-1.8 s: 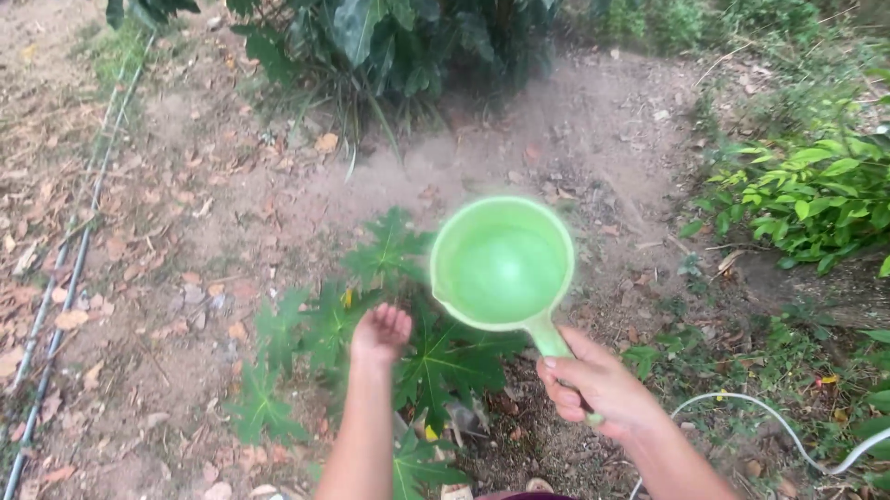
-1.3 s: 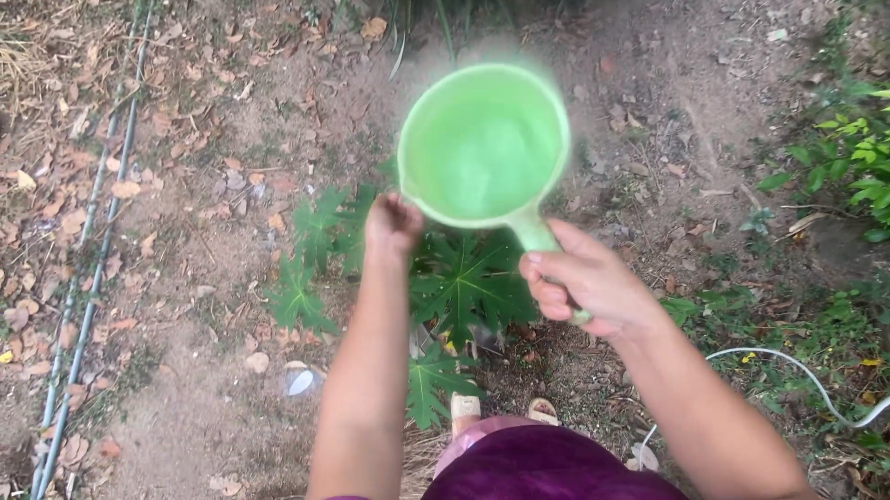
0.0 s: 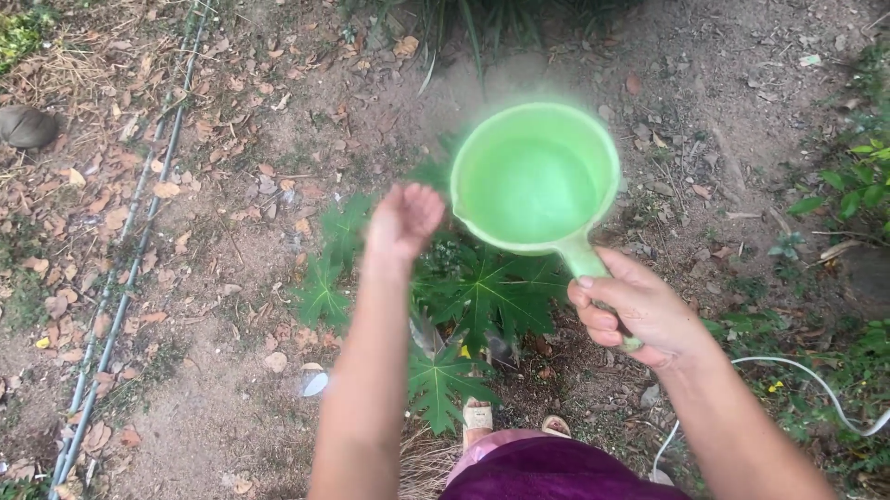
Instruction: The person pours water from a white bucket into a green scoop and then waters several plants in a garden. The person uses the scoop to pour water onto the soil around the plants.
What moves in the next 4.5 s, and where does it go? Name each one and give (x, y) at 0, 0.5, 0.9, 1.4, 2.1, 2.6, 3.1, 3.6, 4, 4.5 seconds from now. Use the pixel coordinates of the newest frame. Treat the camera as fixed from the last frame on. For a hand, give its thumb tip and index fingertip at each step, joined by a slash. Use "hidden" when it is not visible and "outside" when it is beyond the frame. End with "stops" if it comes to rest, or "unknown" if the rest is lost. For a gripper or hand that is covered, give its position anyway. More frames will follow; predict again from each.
green plastic scoop: (537, 183) (575, 198) (534, 210) (594, 214) (556, 208) (603, 217) (580, 210) (621, 209) (639, 215) (559, 203)
left hand: (395, 190)/(407, 191) (373, 190)/(389, 194) (439, 246)/(444, 249) (337, 125)/(368, 125) (444, 237)/(454, 239) (374, 135)/(387, 140) (446, 222)/(463, 220) (436, 177)/(453, 177) (319, 77)/(354, 80) (420, 241)/(433, 241)
right hand: (579, 286)/(559, 261) (603, 314)/(584, 289) (569, 322)/(554, 296) (613, 324)/(595, 299) (580, 323)/(567, 294) (611, 321)/(600, 295) (596, 326)/(586, 292) (626, 315)/(609, 283) (644, 328)/(643, 317) (589, 327)/(572, 296)

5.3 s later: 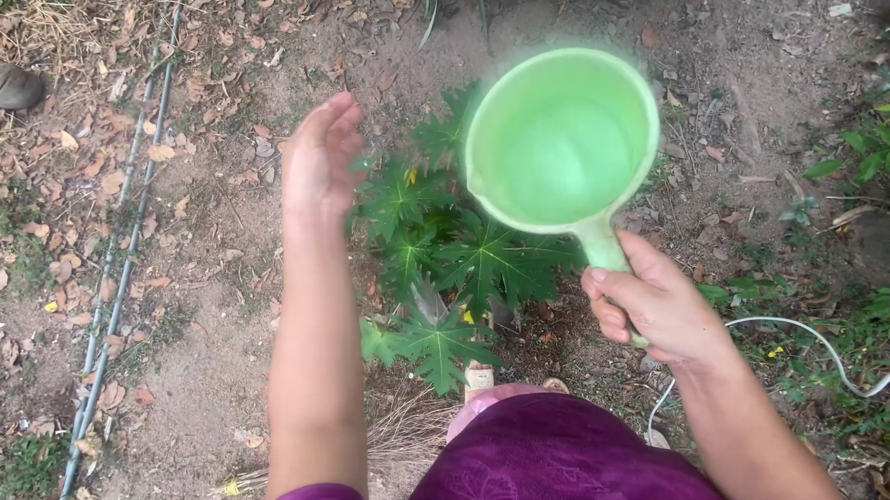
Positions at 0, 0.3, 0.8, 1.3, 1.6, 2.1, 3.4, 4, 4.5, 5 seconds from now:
green plastic scoop: (563, 149) (517, 156) (509, 142) (534, 142) (515, 145) (620, 137) (519, 133) (556, 147) (496, 158) (546, 156)
left hand: (343, 113)/(355, 104) (389, 205)/(403, 204) (334, 149)/(357, 151) (344, 159)/(364, 157) (417, 208)/(428, 210) (471, 110)/(495, 123) (385, 160)/(404, 162) (320, 146)/(341, 143) (394, 215)/(404, 218) (300, 113)/(327, 107)
right hand: (592, 276)/(576, 241) (565, 289)/(544, 254) (555, 265)/(530, 238) (574, 277)/(554, 246) (562, 276)/(544, 241) (633, 261)/(633, 253) (563, 262)/(543, 232) (591, 282)/(573, 246) (546, 281)/(527, 249) (580, 280)/(563, 251)

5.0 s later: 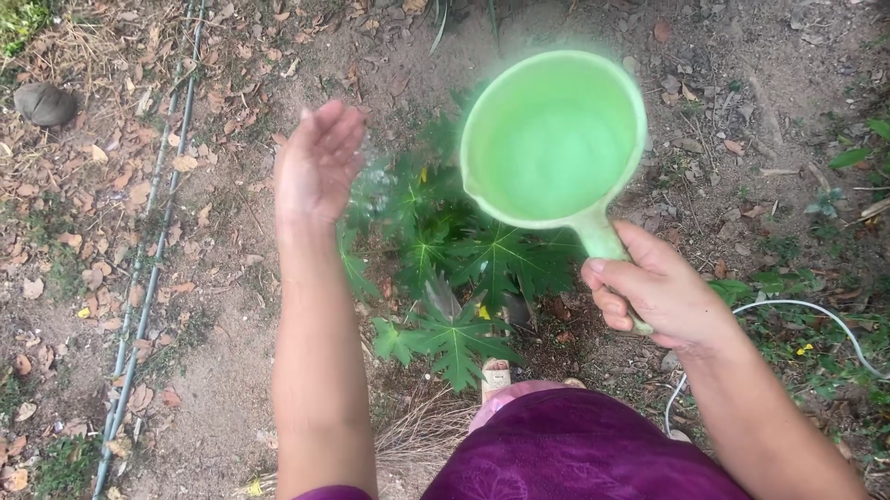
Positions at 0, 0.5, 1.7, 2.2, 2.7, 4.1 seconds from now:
green plastic scoop: (555, 147) (527, 155) (516, 172) (406, 235) (339, 245) (315, 285)
left hand: (316, 114)/(341, 108) (406, 218)/(417, 217) (426, 195)/(467, 182) (383, 271)/(349, 231) (326, 285)/(266, 255) (299, 336)/(266, 294)
right hand: (592, 269)/(574, 242) (575, 283)/(560, 247) (556, 290)/(534, 262) (500, 222)/(487, 240) (392, 195)/(395, 220) (368, 141)/(380, 170)

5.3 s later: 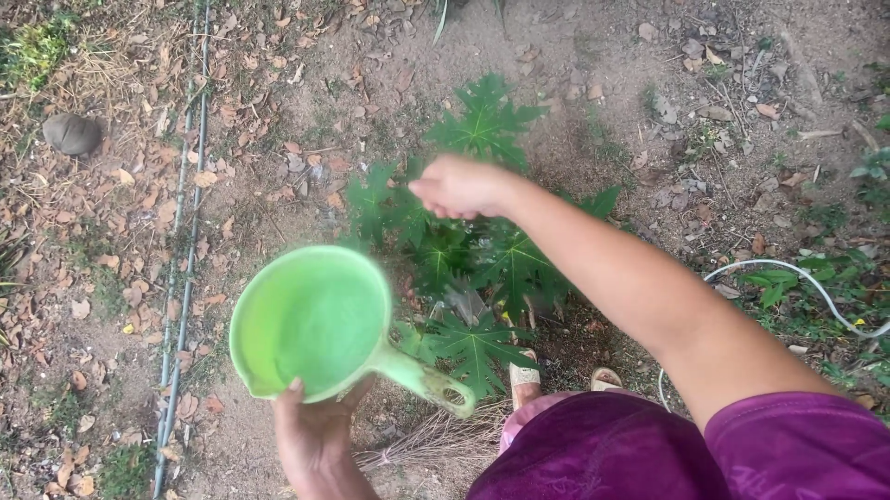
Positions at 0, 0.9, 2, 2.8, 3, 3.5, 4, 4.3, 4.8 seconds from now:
green plastic scoop: (316, 325) (386, 297) (347, 325) (326, 346) (344, 330) (310, 352) (316, 367) (340, 343) (293, 382)
left hand: (303, 384)/(270, 338) (376, 349)/(322, 303) (345, 380)/(267, 353) (319, 403)/(265, 358) (340, 385)/(268, 347) (302, 415)/(266, 363) (314, 423)/(256, 392) (346, 397)/(264, 388) (292, 442)/(251, 398)
right hand: (412, 188)/(431, 215) (432, 236)/(444, 258) (399, 263)/(394, 284) (425, 124)/(418, 154) (419, 230)/(421, 249) (366, 220)/(388, 243) (395, 202)/(397, 214) (387, 282)/(384, 301) (311, 200)/(316, 223)

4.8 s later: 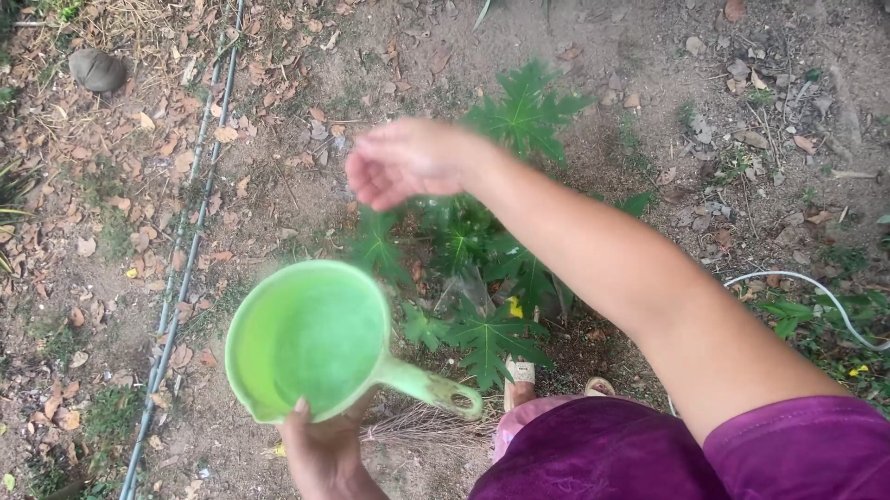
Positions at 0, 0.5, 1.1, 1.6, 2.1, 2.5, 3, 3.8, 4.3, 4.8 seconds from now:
green plastic scoop: (313, 343) (325, 340) (341, 322) (351, 323) (392, 300) (352, 318) (400, 295) (374, 302) (431, 281) (326, 322)
left hand: (309, 402)/(267, 352) (322, 394)/(262, 358) (331, 383)/(281, 326) (344, 379)/(284, 333) (384, 357)/(316, 303) (346, 375)/(290, 323) (397, 350)/(311, 308) (364, 358)/(307, 302) (429, 332)/(336, 294) (323, 383)/(269, 329)
right hand: (357, 162)/(357, 186) (393, 182)/(386, 197) (397, 225)/(417, 249) (483, 158)/(479, 169) (443, 244)/(438, 267) (455, 131)/(437, 135) (462, 240)/(458, 254) (590, 179)/(589, 200) (488, 235)/(489, 253) (406, 184)/(417, 213)

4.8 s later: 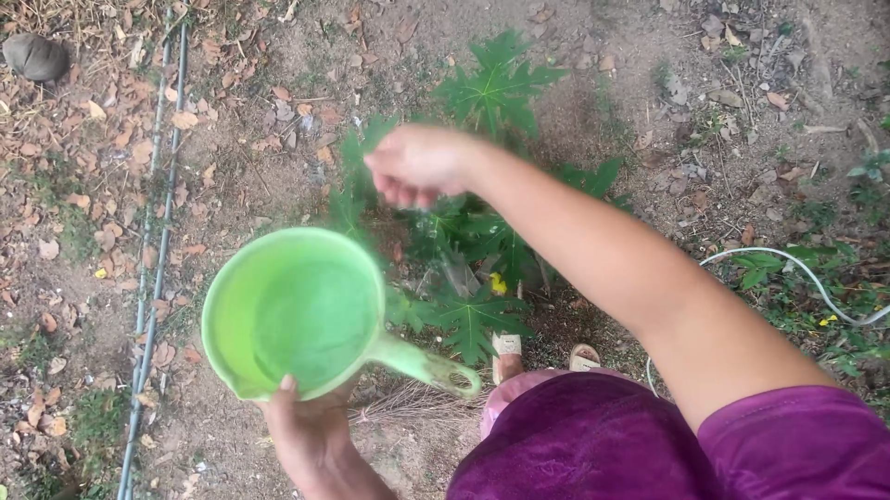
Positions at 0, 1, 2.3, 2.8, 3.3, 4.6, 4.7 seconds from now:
green plastic scoop: (298, 317) (342, 280) (340, 286) (324, 299) (346, 272) (330, 277) (318, 288)
left hand: (297, 381)/(239, 328) (340, 341)/(254, 306) (327, 350)/(277, 292) (318, 356)/(250, 314) (347, 331)/(251, 304) (341, 339)/(235, 321) (317, 351)/(232, 322)
right hand: (371, 164)/(385, 194) (392, 212)/(396, 243) (405, 188)/(430, 220) (448, 115)/(443, 134) (396, 226)/(397, 245) (390, 247)/(390, 261) (385, 230)/(389, 251)

